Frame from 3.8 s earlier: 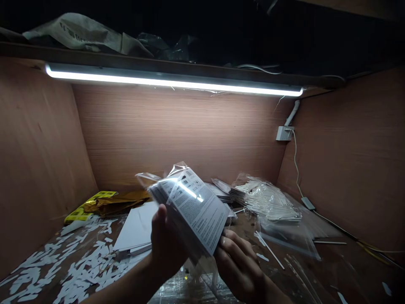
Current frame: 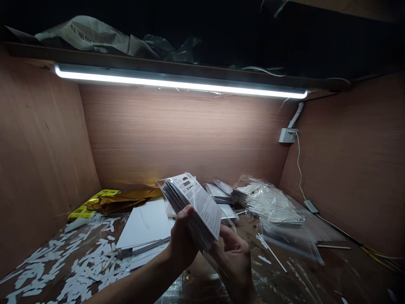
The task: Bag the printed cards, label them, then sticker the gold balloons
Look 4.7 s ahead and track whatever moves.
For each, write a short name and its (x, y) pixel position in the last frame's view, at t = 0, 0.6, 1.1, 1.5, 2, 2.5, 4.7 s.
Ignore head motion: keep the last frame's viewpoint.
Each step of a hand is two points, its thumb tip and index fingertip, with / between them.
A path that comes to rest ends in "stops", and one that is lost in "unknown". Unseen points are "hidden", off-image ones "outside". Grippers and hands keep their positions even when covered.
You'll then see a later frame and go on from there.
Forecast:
stack of printed cards in a clear bag: (195, 209) (195, 210) (191, 208) (192, 206) (188, 204) (227, 236) (234, 256)
left hand: (193, 205)/(205, 213) (189, 198)/(202, 205) (179, 195)/(191, 195) (177, 192)/(192, 193) (172, 190)/(192, 188) (217, 215)/(223, 238) outside
right hand: (204, 242)/(207, 231) (207, 241)/(202, 241) (204, 250)/(190, 238) (207, 247)/(192, 236) (203, 286)/(195, 254) (244, 296)/(227, 289) outside

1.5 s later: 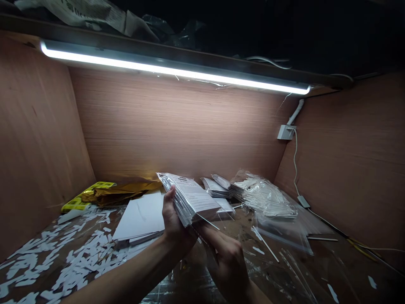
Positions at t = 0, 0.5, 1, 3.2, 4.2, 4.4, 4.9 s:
stack of printed cards in a clear bag: (191, 199) (187, 197) (224, 229) (230, 247) (233, 246) (233, 246) (235, 248)
left hand: (176, 185)/(191, 186) (171, 183)/(191, 181) (215, 208)/(220, 230) outside (234, 292)/(222, 299) (235, 297)/(222, 300) (241, 300)/(233, 286)
right hand: (204, 239)/(190, 228) (201, 276)/(194, 245) (240, 284)/(224, 278) outside (239, 300)/outside (240, 296)/outside (288, 226)/(287, 235)

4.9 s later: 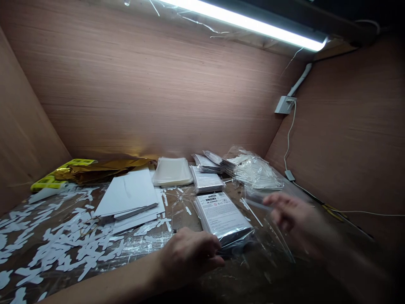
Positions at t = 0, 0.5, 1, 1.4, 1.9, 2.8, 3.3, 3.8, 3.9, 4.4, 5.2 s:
stack of printed cards in a clear bag: (222, 219) (220, 217) (221, 214) (219, 215) (215, 211) (222, 215) (223, 217) (230, 227) (227, 233) (225, 230) (225, 225)
thin adhesive backing strip: (257, 202) (316, 205) hidden hidden hidden hidden hidden hidden hidden hidden hidden
left hand: (225, 264)/(218, 252) (223, 290)/(223, 285) (212, 256)/(233, 246) (204, 248)/(227, 245) (194, 247)/(224, 234) (208, 238)/(219, 218) (208, 240)/(222, 230) (218, 226)/(219, 236) (219, 224)/(214, 238) (215, 236)/(215, 241) (213, 225)/(211, 239)
right hand: (276, 196)/(273, 204) (328, 191)/(314, 196) (290, 228)/(272, 209) (256, 236)/(238, 225) (250, 233)/(232, 220) (239, 233)/(235, 213) (239, 240)/(235, 232) (252, 223)/(243, 227) (254, 224)/(243, 228) (255, 229)/(250, 242) (246, 228)/(254, 223)

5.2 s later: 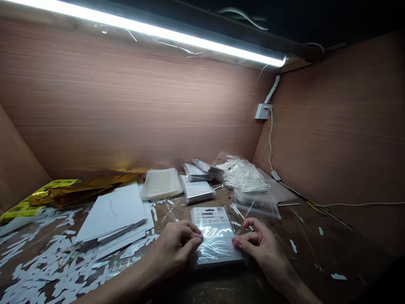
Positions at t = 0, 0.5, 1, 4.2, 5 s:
stack of printed cards in a clear bag: (215, 236) (217, 231) (217, 231) (202, 227) (202, 227)
sheet of yellow barcode labels: (28, 204) (28, 204) (28, 204) (140, 178) (158, 236)
left hand: (202, 238)/(201, 252) (205, 234)/(196, 245) (205, 238)/(195, 236) (63, 157)/(120, 118) (112, 219)/(137, 193)
right hand: (235, 236)/(243, 229) (239, 229)/(248, 235) (240, 236)/(235, 237) (173, 222)/(131, 193) (189, 263)/(181, 238)

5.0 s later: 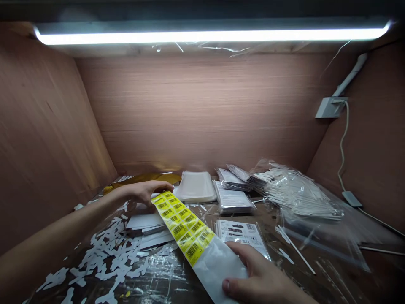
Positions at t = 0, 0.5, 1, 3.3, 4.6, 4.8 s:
sheet of yellow barcode labels: (192, 241) (195, 241) (186, 242) (184, 250) stops
left hand: (154, 212)/(174, 192) (186, 242)/(186, 234) (201, 262)/(204, 263) (203, 285)/(202, 298) (193, 252)/(203, 254) (195, 252)/(205, 255)
right hand: (227, 288)/(216, 251) (220, 289)/(209, 247) (222, 265)/(214, 247) (208, 268)/(203, 276) (204, 268)/(198, 274) (209, 263)/(201, 268)

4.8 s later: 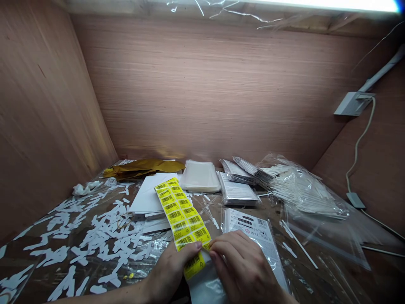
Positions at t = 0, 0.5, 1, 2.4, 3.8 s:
stack of printed cards in a clear bag: (254, 240) (254, 240) (254, 240) (258, 267) (250, 221)
sheet of yellow barcode labels: (188, 236) (191, 237) (191, 237) (190, 234) (187, 225)
yellow barcode label: (208, 247) (259, 214) (251, 242) (275, 289) hidden
left hand: (204, 241)/(212, 243) (203, 246)/(209, 247) (204, 248)/(212, 252) (204, 251)/(212, 253) (211, 272)/(217, 259)
right hand: (218, 252)/(211, 257) (262, 215)/(261, 223) (254, 248)/(255, 264) outside/(277, 297) (214, 257)/(205, 251)

